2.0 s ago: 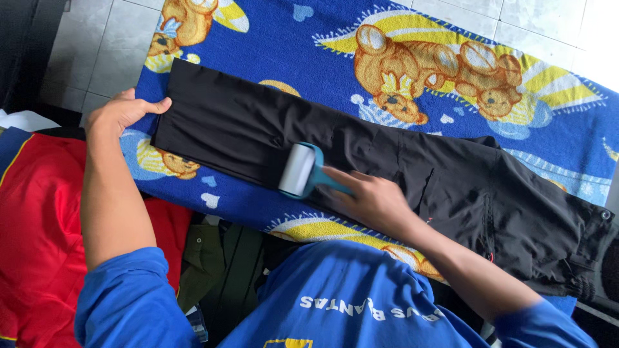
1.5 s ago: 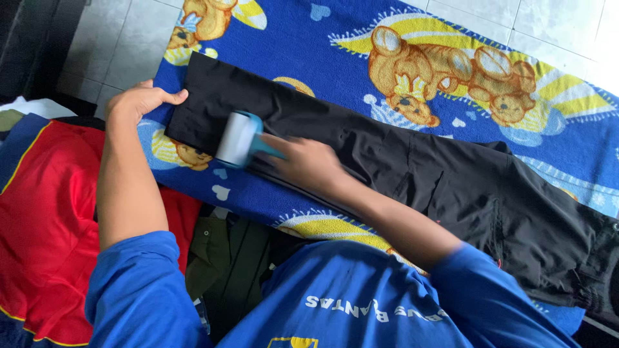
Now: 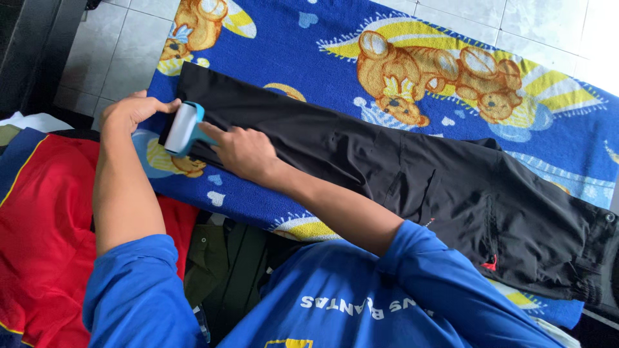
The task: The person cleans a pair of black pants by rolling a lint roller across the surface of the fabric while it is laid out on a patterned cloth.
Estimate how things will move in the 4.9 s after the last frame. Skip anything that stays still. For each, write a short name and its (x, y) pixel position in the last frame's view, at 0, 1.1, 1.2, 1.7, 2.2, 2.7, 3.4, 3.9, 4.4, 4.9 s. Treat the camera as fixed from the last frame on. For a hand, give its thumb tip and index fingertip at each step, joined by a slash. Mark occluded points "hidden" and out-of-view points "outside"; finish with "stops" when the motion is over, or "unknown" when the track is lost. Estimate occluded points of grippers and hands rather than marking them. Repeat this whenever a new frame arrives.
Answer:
blue and white lint roller: (193, 130) (197, 130) (190, 129) (343, 174) (225, 139) (272, 154) (223, 139) (271, 155) (316, 169) (208, 133)
left hand: (180, 107)/(143, 94) (181, 107)/(140, 94) (179, 109)/(167, 101) (181, 107)/(170, 97) (183, 105)/(147, 94) (180, 108)/(154, 92) (179, 109)/(147, 90) (182, 107)/(148, 87) (182, 108)/(148, 88) (181, 106)/(163, 96)
right hand: (218, 148)/(203, 120) (221, 146)/(207, 121) (215, 142)/(199, 117) (367, 197)/(353, 166) (245, 159)/(236, 133) (294, 176)/(281, 146) (248, 157)/(234, 131) (293, 174)/(282, 148) (337, 191)/(328, 164) (231, 153)/(217, 124)

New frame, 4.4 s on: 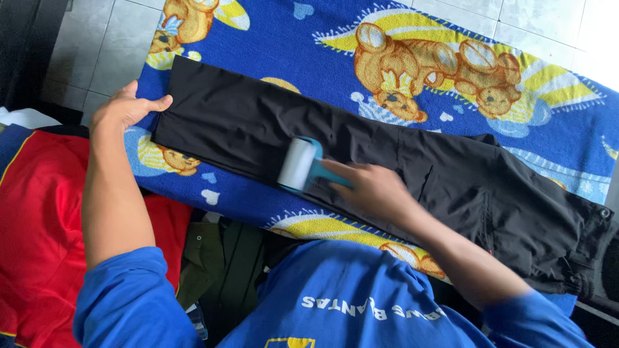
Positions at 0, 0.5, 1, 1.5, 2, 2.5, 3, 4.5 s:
blue and white lint roller: (310, 166) (199, 129) (349, 181) (338, 176) (372, 143) (340, 122) (378, 140) (496, 159)
left hand: (171, 102)/(135, 81) (170, 101)/(152, 89) (170, 99)/(135, 78) (284, 122)/(282, 110) (302, 142)/(298, 105) (301, 154)/(306, 111) (308, 149)/(312, 109) (313, 151)/(323, 108)
right hand: (332, 189)/(322, 161) (222, 150)/(207, 119) (369, 208)/(361, 175) (358, 193)/(362, 178) (386, 150)/(394, 143) (372, 128)/(367, 112) (386, 140)/(384, 135) (514, 158)/(510, 153)

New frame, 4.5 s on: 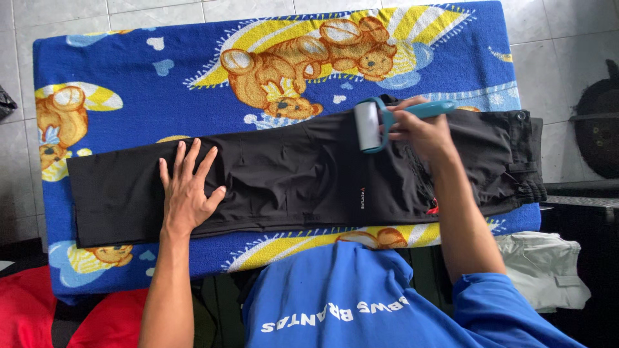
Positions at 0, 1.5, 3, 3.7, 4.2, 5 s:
blue and white lint roller: (387, 120) (250, 156) (304, 141) (301, 142) (314, 137) (272, 150)
right hand: (399, 112)/(397, 108) (252, 154)/(252, 146) (311, 137)/(310, 130) (305, 136)/(304, 129) (322, 131)/(320, 126) (277, 145)/(278, 140)

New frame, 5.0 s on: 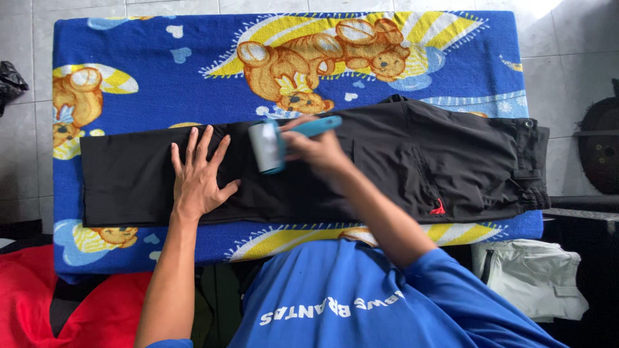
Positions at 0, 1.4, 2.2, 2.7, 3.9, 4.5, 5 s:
blue and white lint roller: (282, 141) (265, 145) (338, 128) (318, 130) (324, 133) (358, 124) (302, 135)
right hand: (288, 137)/(289, 132) (268, 144)/(267, 137) (346, 121)/(344, 117) (325, 125)/(324, 121) (332, 128)/(332, 123) (368, 116)/(368, 113) (308, 130)/(307, 125)

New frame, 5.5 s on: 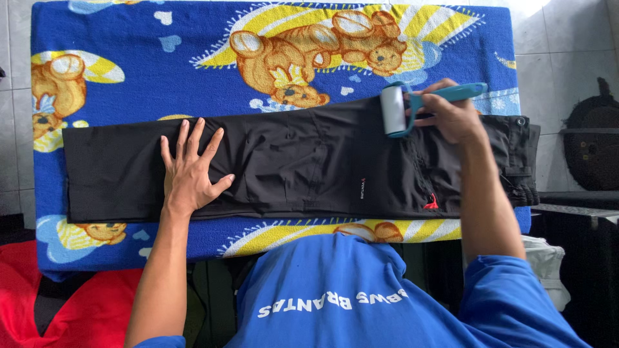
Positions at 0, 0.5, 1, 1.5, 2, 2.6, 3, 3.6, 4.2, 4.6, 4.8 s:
blue and white lint roller: (414, 103) (257, 136) (396, 107) (303, 127) (337, 119) (338, 119) (280, 135) (399, 122) (266, 183) (389, 181) (354, 178)
left hand: (233, 179)/(221, 129) (232, 180)/(220, 131) (234, 178)/(222, 129) (234, 179)/(222, 131) (233, 179)/(221, 130) (233, 179)/(221, 130) (233, 181)/(221, 131) (233, 179)/(217, 133) (226, 196)/(202, 146) (238, 200)/(210, 145) (236, 198)/(211, 147)
right hand: (427, 97)/(429, 93) (263, 133)/(262, 127) (412, 100)/(410, 95) (311, 120)/(309, 116) (349, 116)/(346, 110) (349, 114)/(347, 108) (288, 132)/(286, 128) (416, 113)/(414, 111) (273, 182)/(269, 177) (401, 178)/(397, 174) (364, 174)/(360, 169)

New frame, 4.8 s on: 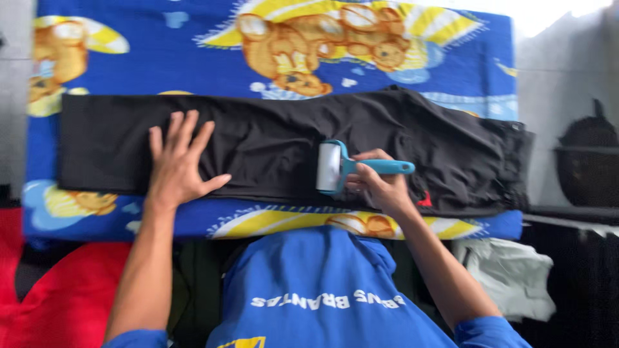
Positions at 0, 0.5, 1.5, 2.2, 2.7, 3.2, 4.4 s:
blue and white lint roller: (348, 167) (271, 163) (270, 164) (402, 179) (271, 165) (434, 189) (435, 189)
left hand: (228, 178)/(207, 124) (228, 157)/(219, 117) (243, 142)/(245, 111) (242, 141)/(243, 109) (243, 134)/(246, 107) (251, 140)/(245, 105) (263, 141)/(264, 112)
right hand: (359, 164)/(355, 159) (275, 162)/(273, 156) (274, 164)/(270, 156) (419, 181)/(414, 173) (275, 165)/(270, 160) (452, 189)/(446, 181) (450, 188)/(444, 181)

